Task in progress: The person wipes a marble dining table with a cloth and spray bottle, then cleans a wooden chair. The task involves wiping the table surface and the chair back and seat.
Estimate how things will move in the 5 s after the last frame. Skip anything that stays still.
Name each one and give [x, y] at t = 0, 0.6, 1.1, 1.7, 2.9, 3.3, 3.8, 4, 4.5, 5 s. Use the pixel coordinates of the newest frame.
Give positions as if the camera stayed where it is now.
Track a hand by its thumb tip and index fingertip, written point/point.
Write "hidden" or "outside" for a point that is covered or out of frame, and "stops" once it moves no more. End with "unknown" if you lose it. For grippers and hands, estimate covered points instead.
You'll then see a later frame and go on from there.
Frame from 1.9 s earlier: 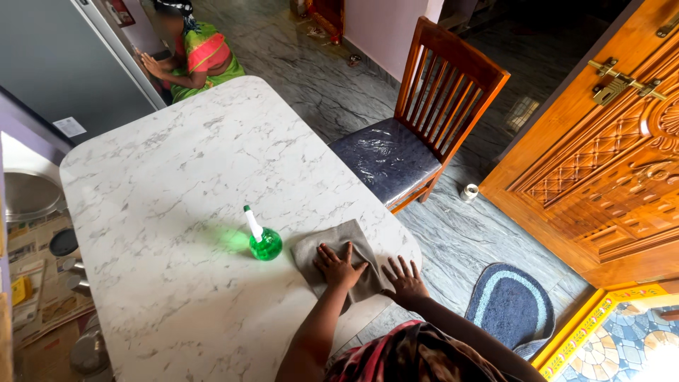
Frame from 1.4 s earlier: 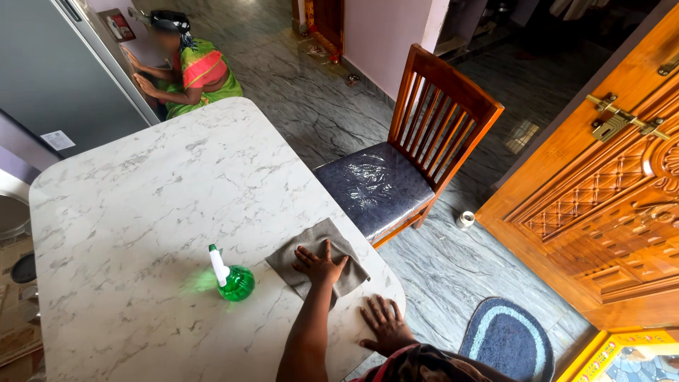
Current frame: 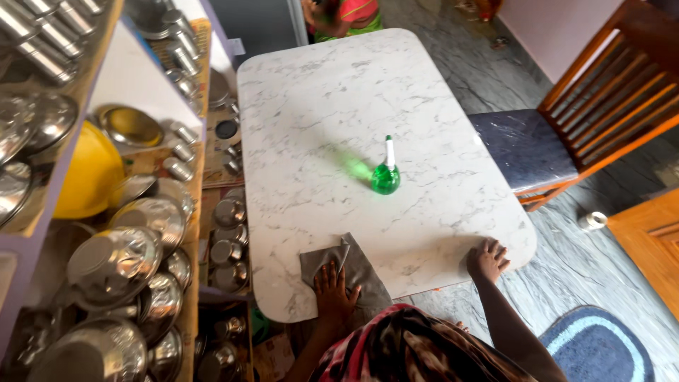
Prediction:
grey cleaning cloth: [343, 276] [285, 275] [286, 233] [361, 237] [489, 215] [492, 207] [505, 207] [505, 205] [501, 202] [508, 205]
wooden chair with dark blue seat: [562, 133] [562, 133] [562, 133] [562, 133] [562, 133] [562, 133] [566, 137] [564, 134] [565, 128] [574, 150]
left hand: [358, 286]/[339, 265] [299, 281]/[269, 270] [302, 232]/[272, 224] [383, 246]/[359, 228] [504, 225]/[494, 206] [507, 219]/[495, 199] [520, 219]/[509, 195] [520, 219]/[509, 196] [516, 217]/[506, 195] [523, 218]/[512, 194]
right hand: [470, 243]/[488, 231] [411, 240]/[445, 232] [411, 240]/[445, 232] [424, 270]/[435, 243] [536, 269]/[541, 249] [636, 180]/[661, 169] outside outside outside outside

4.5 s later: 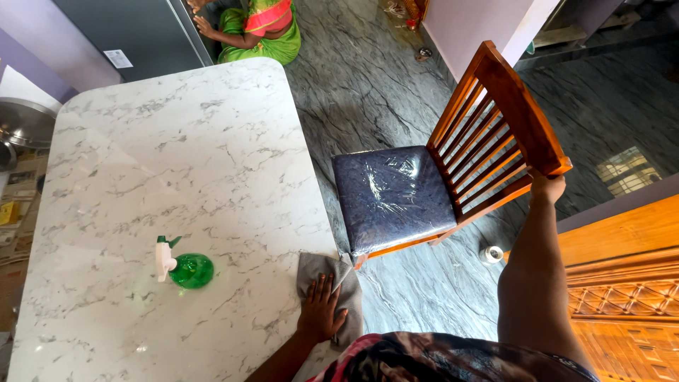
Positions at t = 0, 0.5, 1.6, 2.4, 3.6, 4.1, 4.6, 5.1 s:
grey cleaning cloth: [330, 292] [334, 298] hidden [343, 291] outside outside [617, 376] [641, 332]
wooden chair with dark blue seat: [446, 175] [451, 202] [468, 306] [464, 315] [456, 342] [485, 366] [500, 353] [497, 329]
right hand: [526, 162]/[547, 161] [526, 212]/[546, 214] [488, 376]/outside outside outside outside outside [654, 353]/[652, 333]

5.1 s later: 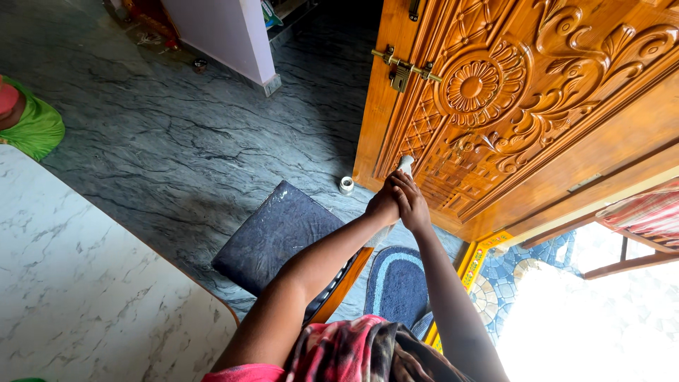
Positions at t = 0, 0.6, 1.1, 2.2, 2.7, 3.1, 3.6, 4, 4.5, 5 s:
grey cleaning cloth: [399, 180] [382, 214] [338, 301] [360, 257] [383, 205] [386, 205] [384, 210] [359, 257] [325, 305] [325, 330]
wooden chair with dark blue seat: [324, 244] [322, 260] [306, 291] [308, 270] [314, 252] [312, 252] [312, 260] [307, 272] [302, 285] [301, 274]
left hand: [405, 199]/[405, 173] [390, 239]/[389, 221] [336, 331]/[338, 319] [359, 284]/[356, 274] [394, 217]/[390, 204] [401, 193]/[400, 177] [390, 226]/[390, 208] [355, 287]/[357, 275] [324, 337]/[322, 321] [322, 308]/[337, 306]
right hand: [395, 189]/[393, 178] [370, 233]/[367, 219] [309, 340]/[308, 320] [342, 283]/[338, 266] [380, 206]/[372, 195] [386, 181]/[376, 177] [374, 216]/[373, 201] [337, 280]/[339, 261] [284, 343]/[295, 314] [313, 290]/[323, 275]

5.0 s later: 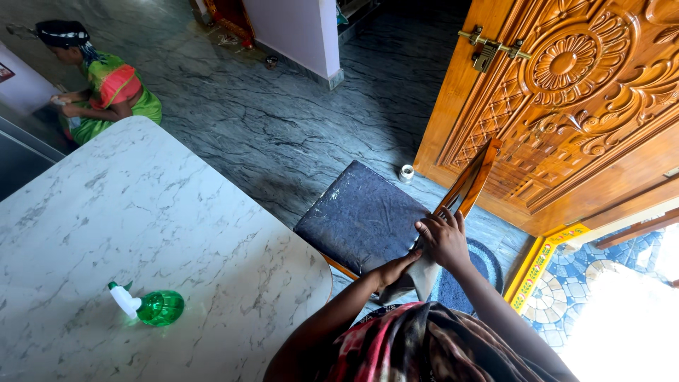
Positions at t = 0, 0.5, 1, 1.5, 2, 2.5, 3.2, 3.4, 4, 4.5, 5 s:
grey cleaning cloth: [416, 274] [416, 257] [434, 260] [475, 230] [500, 203] [487, 181] [486, 118] [486, 114] [491, 108] [489, 158] [494, 179]
wooden chair with dark blue seat: [398, 221] [399, 218] [408, 209] [426, 196] [446, 184] [440, 176] [441, 154] [442, 160] [447, 157] [438, 165] [438, 165]
left hand: [417, 251]/[425, 257] [416, 254]/[424, 252] [425, 269]/[430, 273] [478, 235]/[482, 240] [500, 202]/[507, 205] [500, 161]/[500, 159] [499, 109]/[492, 106] [497, 96]/[491, 92] [503, 107]/[501, 94] [510, 171]/[505, 153] [511, 194]/[506, 174]
right hand: [417, 227]/[420, 221] [435, 223]/[455, 207] [447, 221]/[468, 211] [486, 189]/[493, 179] [507, 160]/[507, 155] [492, 175]/[488, 164] [499, 158]/[496, 157] [501, 166]/[499, 167] [513, 157]/[507, 163] [550, 183]/[531, 186] [540, 196]/[519, 198]

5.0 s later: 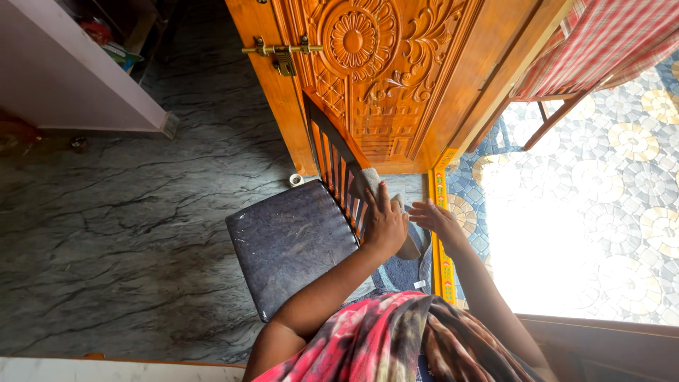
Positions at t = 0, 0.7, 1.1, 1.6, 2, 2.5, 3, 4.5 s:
grey cleaning cloth: [384, 207] [367, 200] [359, 173] [369, 189] [380, 203] [357, 198] [314, 189] [230, 305]
wooden chair with dark blue seat: [331, 223] [331, 223] [320, 223] [322, 216] [323, 222] [311, 220] [291, 217] [263, 242]
left hand: [407, 216]/[391, 195] [384, 203]/[375, 180] [372, 168]/[362, 147] [384, 186]/[354, 163] [397, 203]/[360, 182] [369, 195]/[344, 169] [330, 201]/[314, 172] [233, 270]/[219, 292]
right hand: [431, 201]/[413, 205] [409, 211]/[407, 200] [393, 218]/[386, 211] [404, 216]/[389, 216] [400, 229]/[395, 219] [381, 222]/[375, 216] [330, 223]/[336, 227] [241, 184]/[238, 185]

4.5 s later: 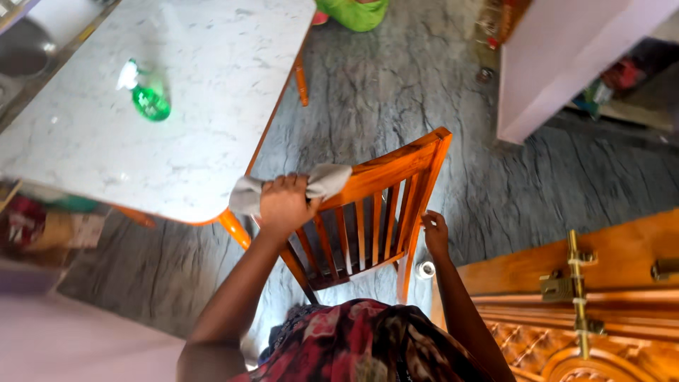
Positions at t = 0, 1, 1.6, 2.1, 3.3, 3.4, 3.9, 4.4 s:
grey cleaning cloth: [292, 189] [279, 124] [311, 128] [380, 158] [282, 168] [282, 173] [283, 174] [283, 222]
wooden chair with dark blue seat: [355, 223] [348, 213] [352, 207] [348, 205] [353, 205] [353, 207] [348, 206] [350, 201]
left hand: [321, 194]/[305, 181] [306, 117]/[295, 123] [343, 139]/[327, 112] [405, 180]/[405, 152] [283, 175]/[254, 154] [281, 176]/[261, 156] [281, 178]/[263, 159] [285, 223]/[270, 207]
right hand: [421, 210]/[422, 207] [414, 209]/[408, 218] [424, 187]/[420, 185] [423, 186]/[416, 184] [416, 194]/[418, 195] [414, 195]/[418, 196] [336, 210]/[351, 194] [339, 204]/[350, 200]

